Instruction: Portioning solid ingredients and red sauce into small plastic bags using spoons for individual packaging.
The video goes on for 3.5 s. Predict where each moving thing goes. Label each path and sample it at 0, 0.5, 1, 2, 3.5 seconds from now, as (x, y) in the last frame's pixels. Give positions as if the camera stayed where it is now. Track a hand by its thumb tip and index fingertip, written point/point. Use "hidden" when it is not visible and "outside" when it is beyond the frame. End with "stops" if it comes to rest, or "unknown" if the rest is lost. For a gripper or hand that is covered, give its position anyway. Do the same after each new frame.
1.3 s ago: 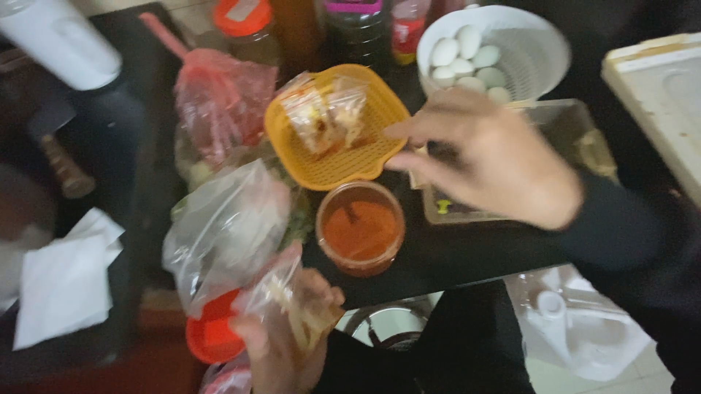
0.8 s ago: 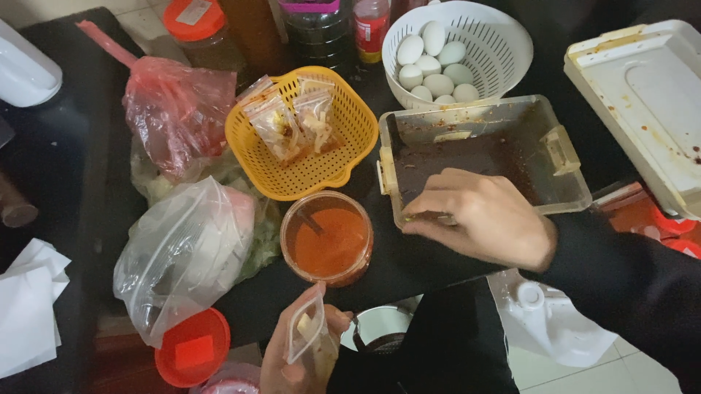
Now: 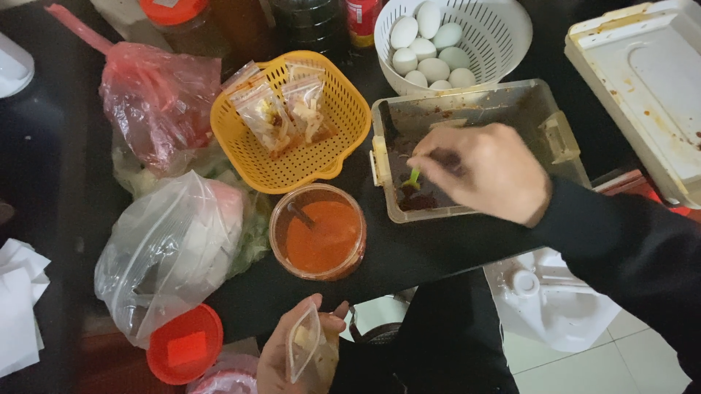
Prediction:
small clear zip bag with food: (310, 346) (315, 348) (321, 348) (327, 346) (412, 286)
lime green plastic spoon: (415, 175) (424, 182) (437, 166) (437, 166) (470, 140)
left hand: (303, 380)/(312, 300) (314, 337)/(316, 299) (327, 359)/(324, 302) (338, 360)/(329, 302) (456, 297)/(402, 248)
right hand: (414, 165)/(417, 162) (431, 167)/(430, 168) (459, 130)/(457, 136) (462, 126)/(458, 135) (507, 94)/(500, 108)

